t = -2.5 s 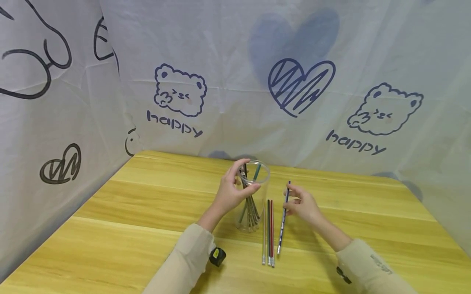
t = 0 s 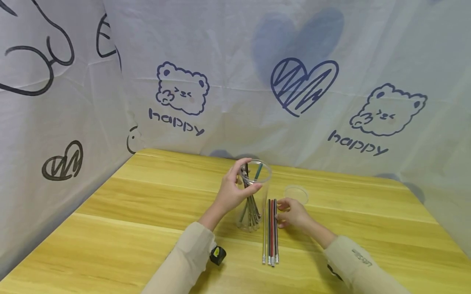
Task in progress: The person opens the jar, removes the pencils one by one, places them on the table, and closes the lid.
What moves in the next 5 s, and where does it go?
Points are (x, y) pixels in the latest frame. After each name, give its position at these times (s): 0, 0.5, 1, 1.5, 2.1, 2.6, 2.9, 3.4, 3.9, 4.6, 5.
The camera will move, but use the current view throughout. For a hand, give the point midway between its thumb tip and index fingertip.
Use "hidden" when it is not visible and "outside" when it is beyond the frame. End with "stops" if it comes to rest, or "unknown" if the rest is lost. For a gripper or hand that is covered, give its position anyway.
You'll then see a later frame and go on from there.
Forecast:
right hand: (273, 207) (274, 190) (278, 172) (268, 163) (257, 165) (257, 167) (258, 169) (256, 172) (255, 177) stops

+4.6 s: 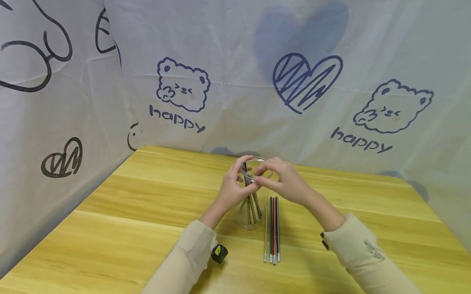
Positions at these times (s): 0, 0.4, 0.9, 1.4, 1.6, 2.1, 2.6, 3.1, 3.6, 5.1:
teal pencil: (257, 195) (257, 195) (261, 195) (262, 190) (264, 183) (268, 164) (284, 152) (310, 138) (320, 136) (294, 196)
right hand: (253, 177) (253, 176) (258, 175) (264, 167) (264, 164) (271, 143) (291, 131) (317, 122) (330, 121) (296, 169)

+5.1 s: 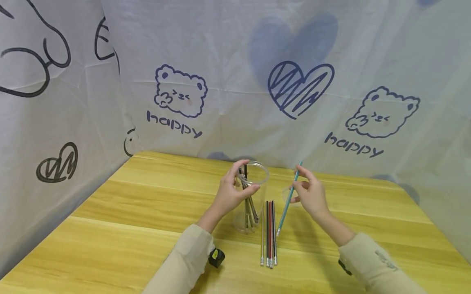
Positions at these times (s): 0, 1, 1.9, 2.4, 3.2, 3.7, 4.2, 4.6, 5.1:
teal pencil: (289, 198) (282, 231) (278, 232) stops
right hand: (291, 172) (276, 200) (272, 206) (272, 207) (275, 182) (277, 166) (274, 156) (261, 160) (247, 170)

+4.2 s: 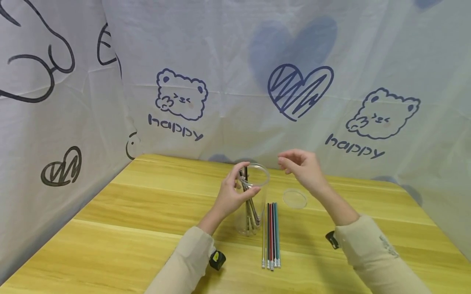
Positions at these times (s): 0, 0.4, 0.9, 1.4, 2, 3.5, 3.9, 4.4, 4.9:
dark blue striped pencil: hidden hidden hidden hidden hidden (252, 192) (258, 178) (271, 158) (283, 145)
right hand: (274, 158) (261, 161) (247, 171) (241, 178) (243, 182) (253, 169) (262, 157) (274, 140) (288, 131)

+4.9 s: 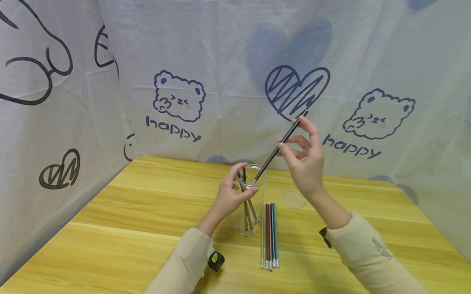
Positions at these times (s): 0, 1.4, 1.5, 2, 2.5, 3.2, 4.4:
dark blue striped pencil: (280, 146) (291, 166) (291, 169) (286, 183) (282, 191) (280, 200) (283, 219)
right hand: (285, 132) (293, 150) (292, 152) (288, 163) (285, 171) (282, 178) (278, 191)

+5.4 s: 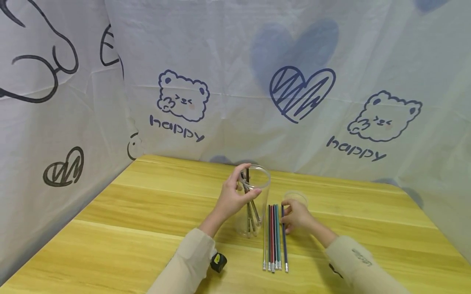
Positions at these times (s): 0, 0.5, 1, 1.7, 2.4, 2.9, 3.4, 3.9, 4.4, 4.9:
right hand: (278, 209) (277, 210) (276, 207) (278, 181) (263, 167) (249, 170) (245, 176) (248, 183) (245, 183) (249, 182)

